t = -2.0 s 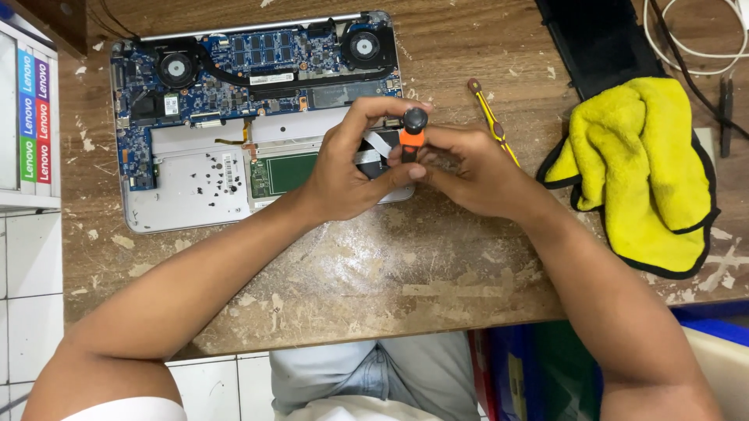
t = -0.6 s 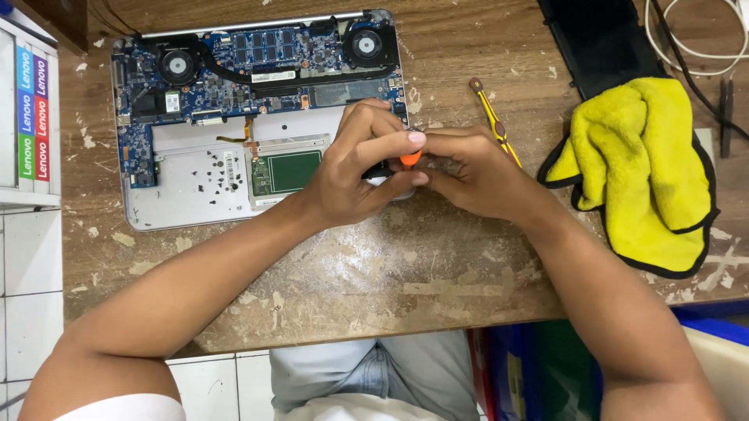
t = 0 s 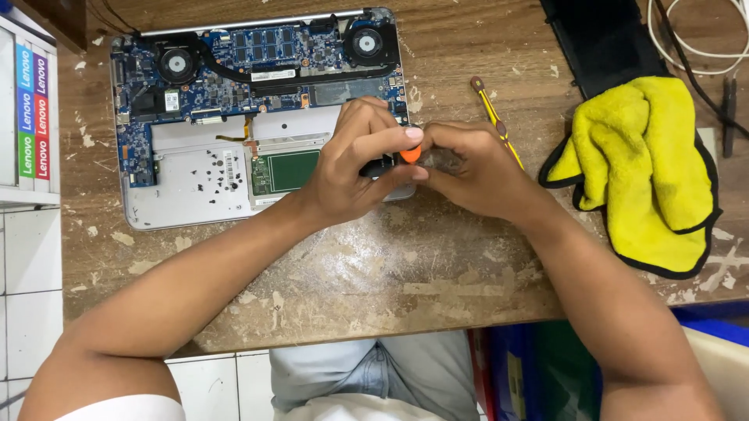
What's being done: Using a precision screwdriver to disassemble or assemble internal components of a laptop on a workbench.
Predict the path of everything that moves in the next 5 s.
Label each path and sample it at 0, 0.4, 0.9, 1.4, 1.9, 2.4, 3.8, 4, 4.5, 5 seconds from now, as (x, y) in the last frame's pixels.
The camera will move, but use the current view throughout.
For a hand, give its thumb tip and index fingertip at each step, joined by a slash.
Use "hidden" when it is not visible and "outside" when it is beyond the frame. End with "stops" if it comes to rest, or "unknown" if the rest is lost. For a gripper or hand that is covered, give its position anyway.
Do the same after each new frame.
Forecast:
orange and black precision screwdriver: (411, 152) (413, 156) (422, 159) (427, 144) (416, 152) (419, 149) stops
left hand: (423, 169)/(419, 131) (414, 173)/(426, 140) (419, 171)/(441, 139) (435, 161)/(442, 127) (435, 171)/(425, 140) (437, 159)/(429, 137) (393, 149)/(408, 132) (402, 154)/(405, 143) (395, 177)/(396, 164) (398, 188)/(403, 166)
right hand: (404, 174)/(420, 167) (410, 182)/(401, 175) (415, 172)/(405, 169) (415, 167)/(404, 147) (408, 169)/(423, 151) (402, 174)/(411, 146) (424, 168)/(416, 124) (408, 170)/(418, 112) (408, 166)/(417, 116) (423, 164)/(416, 112)

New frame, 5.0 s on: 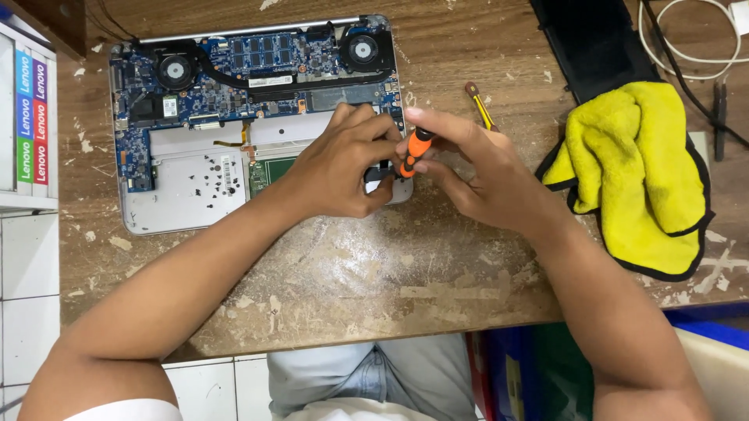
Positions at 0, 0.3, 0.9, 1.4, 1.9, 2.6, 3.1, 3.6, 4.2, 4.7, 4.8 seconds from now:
right hand: (419, 166)/(412, 116) (405, 166)/(413, 110) (421, 173)/(415, 122) (402, 181)/(408, 129) (413, 168)/(407, 128) (403, 175)/(404, 133) (419, 167)/(408, 125) (422, 170)/(409, 121) (408, 168)/(413, 115) (410, 173)/(408, 128) (418, 171)/(408, 116)

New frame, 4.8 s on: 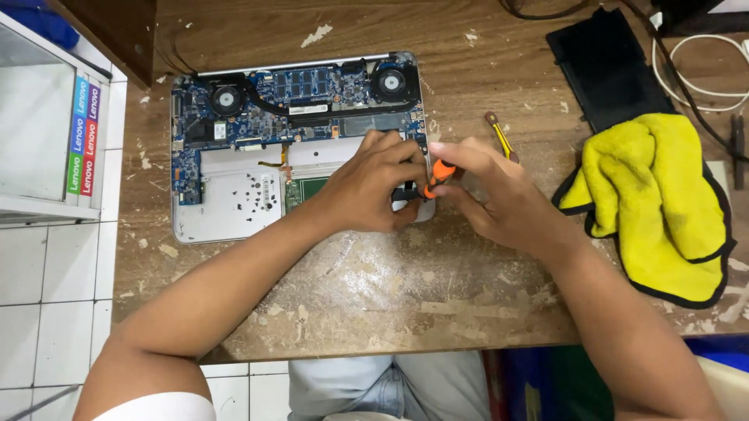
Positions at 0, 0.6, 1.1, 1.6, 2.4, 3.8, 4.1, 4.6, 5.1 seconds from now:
right hand: (440, 193)/(433, 145) (426, 197)/(420, 146) (423, 201)/(418, 146) (423, 198)/(418, 154) (428, 203)/(419, 161) (435, 198)/(419, 151) (437, 192)/(427, 151) (437, 192)/(426, 141) (439, 199)/(424, 155)

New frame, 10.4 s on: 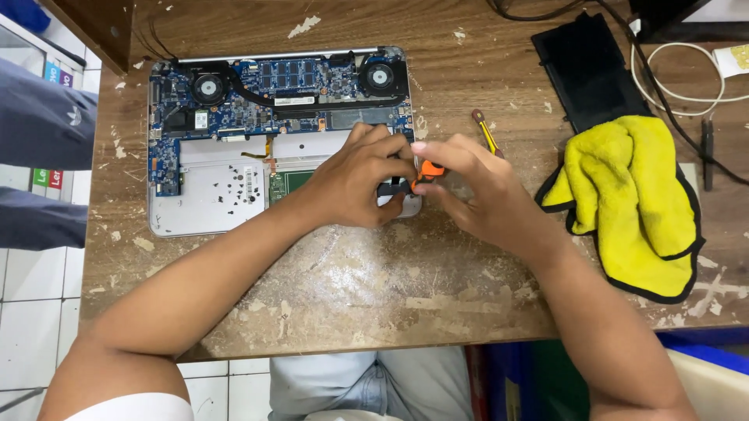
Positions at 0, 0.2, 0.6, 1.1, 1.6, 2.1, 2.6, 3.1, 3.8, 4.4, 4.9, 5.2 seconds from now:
orange and black precision screwdriver: (428, 172) (430, 176) (430, 174) (428, 173) (431, 169) (438, 161) (430, 172) (435, 164) stops
left hand: (400, 198)/(409, 189) (400, 199)/(411, 188) (402, 200)/(411, 189) (400, 198)/(407, 189) (399, 198)/(409, 190) (398, 194)/(422, 164) (387, 198)/(438, 133) (387, 198)/(428, 154) (391, 199)/(422, 172) (392, 198)/(417, 178) stops
right hand: (421, 191)/(413, 145) (426, 193)/(413, 149) (425, 193)/(412, 143) (420, 195)/(413, 147) (428, 188)/(419, 137) (421, 184)/(426, 119) (434, 182)/(415, 144) (427, 185)/(418, 134) (428, 184)/(425, 127) (417, 193)/(419, 135) (422, 189)/(423, 135) (423, 192)/(421, 137)

